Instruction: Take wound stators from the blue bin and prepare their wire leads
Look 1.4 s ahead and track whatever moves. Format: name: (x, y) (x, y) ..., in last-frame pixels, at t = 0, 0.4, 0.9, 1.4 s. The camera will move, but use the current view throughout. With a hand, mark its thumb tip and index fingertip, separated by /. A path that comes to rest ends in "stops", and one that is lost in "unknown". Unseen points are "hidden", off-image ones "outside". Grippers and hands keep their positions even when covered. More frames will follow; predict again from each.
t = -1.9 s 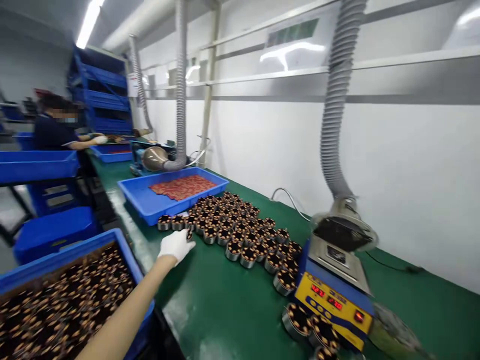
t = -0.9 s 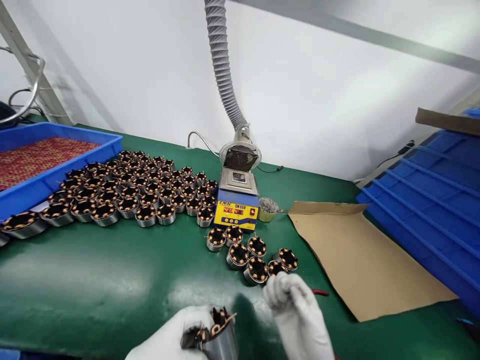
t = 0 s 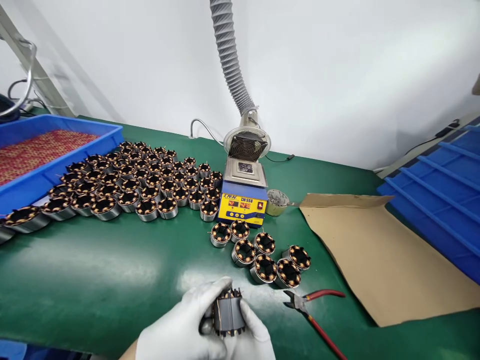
copper-wound steel stator: (229, 311) (235, 312) (230, 322) (216, 309)
left hand: (216, 341)/(226, 279) (212, 292)/(215, 274) (213, 275)/(211, 266) (218, 276)/(218, 264)
right hand: (238, 297)/(214, 296) (247, 296)/(218, 291) (239, 303)/(215, 304) (204, 318)/(216, 296)

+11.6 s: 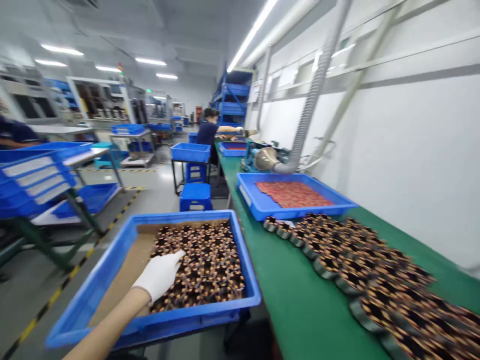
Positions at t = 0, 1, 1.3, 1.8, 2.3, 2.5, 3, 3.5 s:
left hand: (180, 263)/(186, 256) outside unknown

